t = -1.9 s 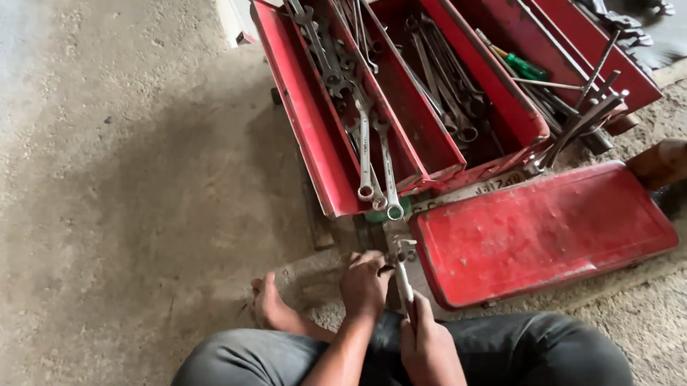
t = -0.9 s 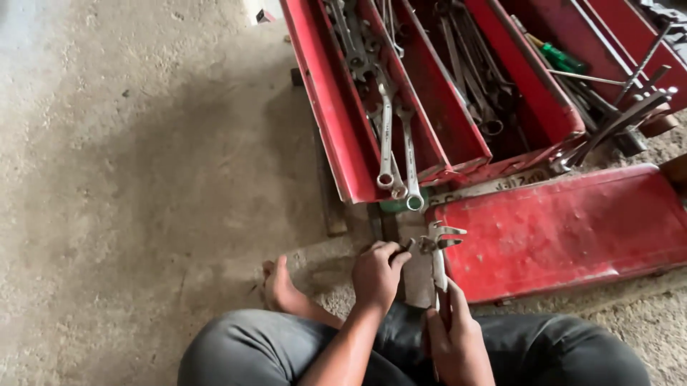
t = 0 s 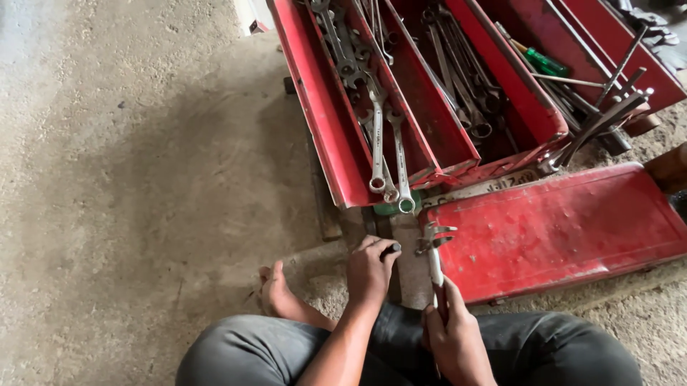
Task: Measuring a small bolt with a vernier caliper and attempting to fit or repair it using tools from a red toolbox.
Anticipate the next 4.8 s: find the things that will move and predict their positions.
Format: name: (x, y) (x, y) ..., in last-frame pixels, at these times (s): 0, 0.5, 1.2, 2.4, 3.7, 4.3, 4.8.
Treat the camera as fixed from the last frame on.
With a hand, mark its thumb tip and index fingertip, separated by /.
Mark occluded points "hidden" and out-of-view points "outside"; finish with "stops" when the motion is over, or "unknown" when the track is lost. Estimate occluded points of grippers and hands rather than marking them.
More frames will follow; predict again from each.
red-handled slip-joint pliers: (436, 276) (421, 270) (426, 277) (437, 278) (444, 283) (449, 288) (471, 278)
small dark metal bolt: (391, 250) (387, 249) (387, 252) (395, 238) (391, 240) (412, 299) (412, 299)
left hand: (398, 251)/(394, 242) (398, 248)/(393, 243) (394, 252)/(391, 246) (394, 242)/(389, 234) (389, 240)/(389, 240) (403, 284)/(397, 279) (416, 287)/(407, 286)
right hand: (428, 305)/(434, 276) (415, 309)/(424, 274) (414, 302)/(417, 284) (420, 308)/(428, 280) (426, 308)/(432, 279) (430, 313)/(437, 292) (454, 295)/(460, 273)

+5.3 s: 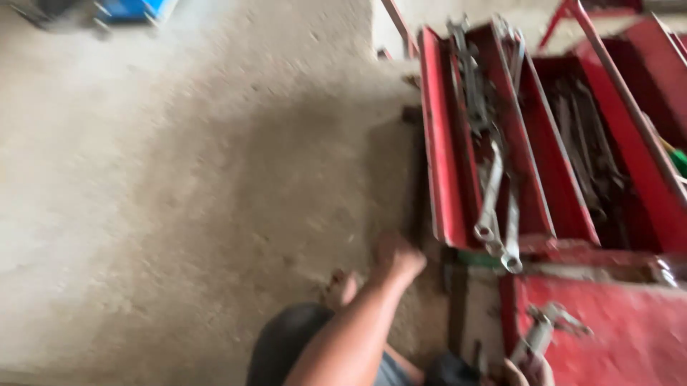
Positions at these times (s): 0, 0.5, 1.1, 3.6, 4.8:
red-handled slip-joint pliers: (531, 348) (519, 362) (531, 357) hidden (457, 330)
small dark metal bolt: (477, 353) (477, 353) hidden hidden (428, 310)
long-handled hammer: (416, 193) (401, 254) (404, 265) stops
left hand: (410, 254)/(406, 252) (470, 305)/(467, 299) (467, 378)/(462, 382) unknown
right hand: (506, 365)/(517, 353) (494, 373)/(507, 351) (503, 370)/(514, 357) unknown

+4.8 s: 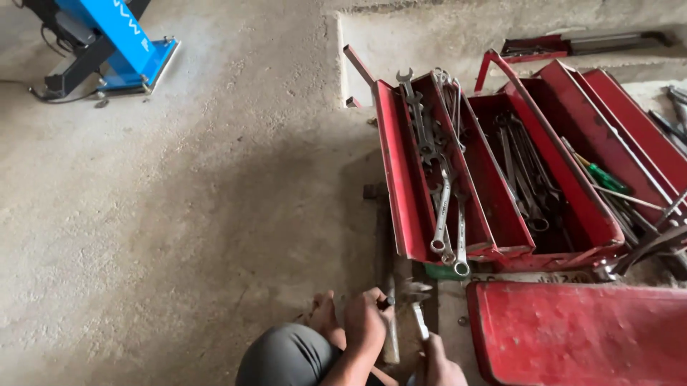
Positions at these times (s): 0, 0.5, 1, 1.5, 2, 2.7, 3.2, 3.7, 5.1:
red-handled slip-joint pliers: (421, 325) (428, 323) (433, 322) (407, 322) (405, 316) (406, 328) (437, 325) (438, 325) (402, 329)
small dark metal bolt: (383, 303) (366, 292) (374, 296) (378, 299) (381, 297) (377, 304) (359, 290) (361, 294) (379, 301)
left hand: (392, 304)/(384, 302) (373, 293)/(370, 289) (383, 299)/(379, 292) (386, 300)/(380, 295) (388, 298)/(380, 293) (386, 304)/(379, 299) (369, 296)/(364, 289) (371, 298)/(370, 291) (386, 302)/(381, 296)
right hand: (423, 356)/(429, 332) (425, 349)/(430, 330) (428, 347)/(433, 329) (408, 345)/(412, 320) (405, 344)/(411, 321) (403, 358)/(405, 337) (426, 352)/(424, 337) (428, 352)/(427, 339) (399, 354)/(404, 322)

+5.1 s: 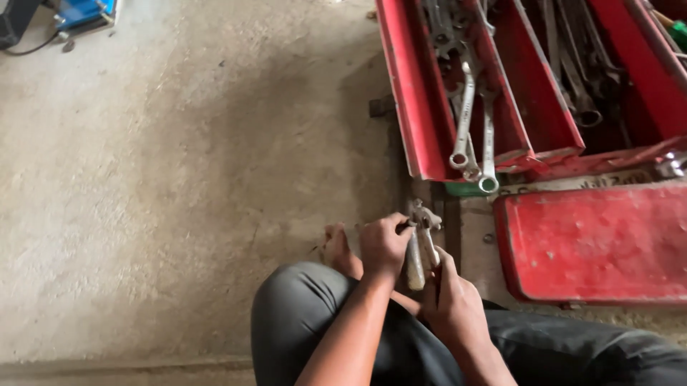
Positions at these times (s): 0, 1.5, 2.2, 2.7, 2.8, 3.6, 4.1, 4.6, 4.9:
red-handled slip-joint pliers: (432, 253) (472, 253) (461, 252) (462, 254) (461, 254) (459, 256) (456, 253) (430, 254) (443, 260)
small dark metal bolt: (405, 225) (390, 218) (397, 221) stops
right hand: (429, 278)/(434, 246) (456, 276)/(457, 276) (447, 275)/(447, 275) (447, 277)/(445, 271) (447, 278)/(445, 272) (446, 283)/(446, 273) (448, 284)/(455, 268) (430, 274)/(435, 249) (434, 282)/(443, 254)

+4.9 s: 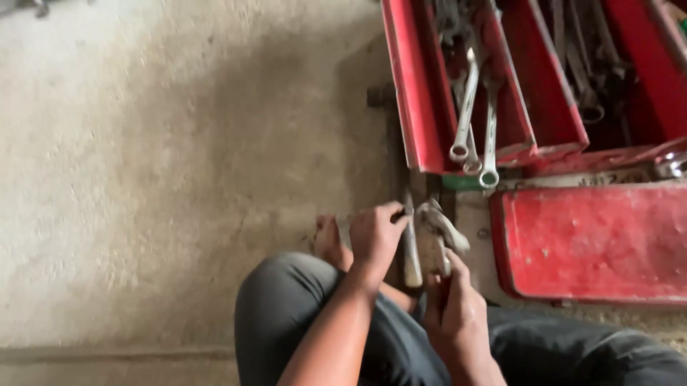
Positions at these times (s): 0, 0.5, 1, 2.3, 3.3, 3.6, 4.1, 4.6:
red-handled slip-joint pliers: (441, 257) (423, 246) (432, 252) (461, 246) (431, 257) (453, 248) (452, 250) (436, 259)
right hand: (431, 279)/(441, 251) (429, 273)/(437, 249) (428, 278)/(432, 258) (449, 272)/(450, 255) (428, 287)/(432, 265) (442, 278)/(446, 268) (445, 278)/(451, 261) (428, 282)/(436, 254)

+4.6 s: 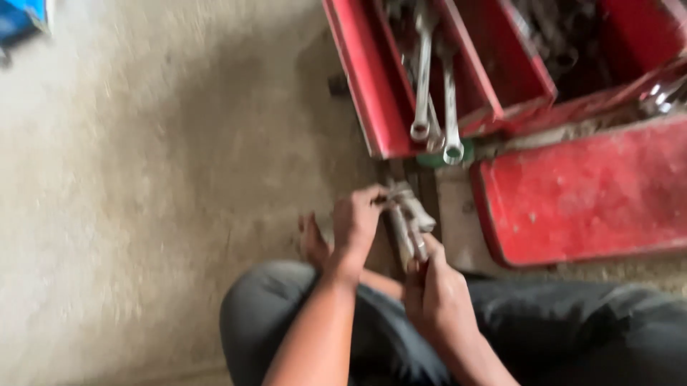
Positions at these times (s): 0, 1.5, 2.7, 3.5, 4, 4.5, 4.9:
red-handled slip-joint pliers: (416, 236) (477, 214) (469, 214) (436, 223) (410, 221) (400, 221) (408, 221)
small dark metal bolt: (380, 199) (375, 186) (376, 183) (388, 188) (384, 191) stops
right hand: (411, 261)/(415, 231) (456, 243)/(456, 228) (451, 243)/(449, 223) (425, 254)/(426, 248) (408, 247)/(411, 219) (405, 251)/(408, 224) (410, 247)/(411, 221)

